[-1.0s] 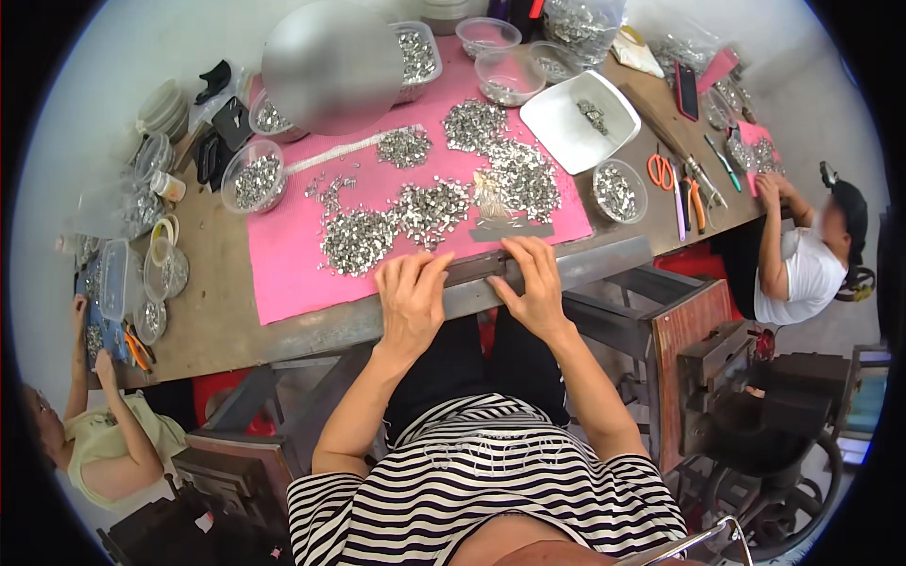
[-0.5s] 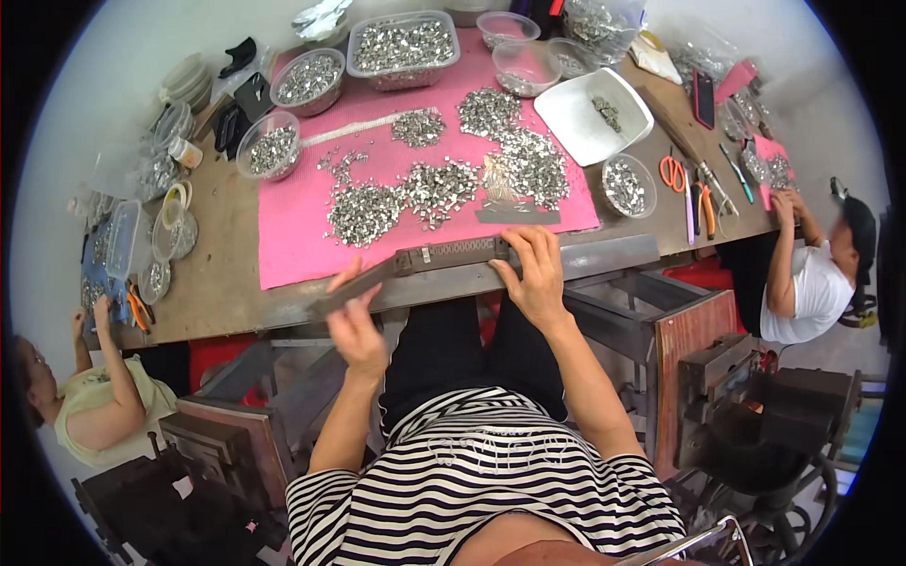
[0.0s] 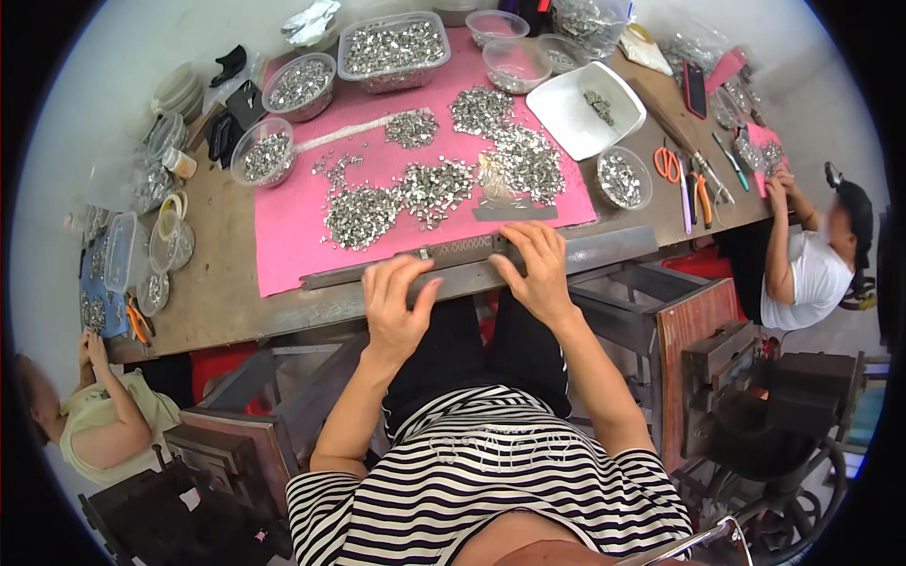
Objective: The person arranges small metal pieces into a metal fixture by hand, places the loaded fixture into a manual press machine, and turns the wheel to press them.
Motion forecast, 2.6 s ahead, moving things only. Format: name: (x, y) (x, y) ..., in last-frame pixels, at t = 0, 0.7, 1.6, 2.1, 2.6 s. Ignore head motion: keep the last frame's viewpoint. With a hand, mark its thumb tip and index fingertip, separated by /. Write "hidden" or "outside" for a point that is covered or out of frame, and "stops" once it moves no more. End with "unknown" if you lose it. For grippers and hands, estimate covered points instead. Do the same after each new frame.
left hand: (437, 282)/(425, 259) (488, 241)/(494, 205) (522, 203)/(520, 196) (518, 206)/(517, 202) (468, 249)/(463, 244)
right hand: (497, 255)/(505, 226) (570, 185)/(569, 163) (549, 218)/(548, 211) (536, 218)/(546, 217) (542, 220)/(546, 218)

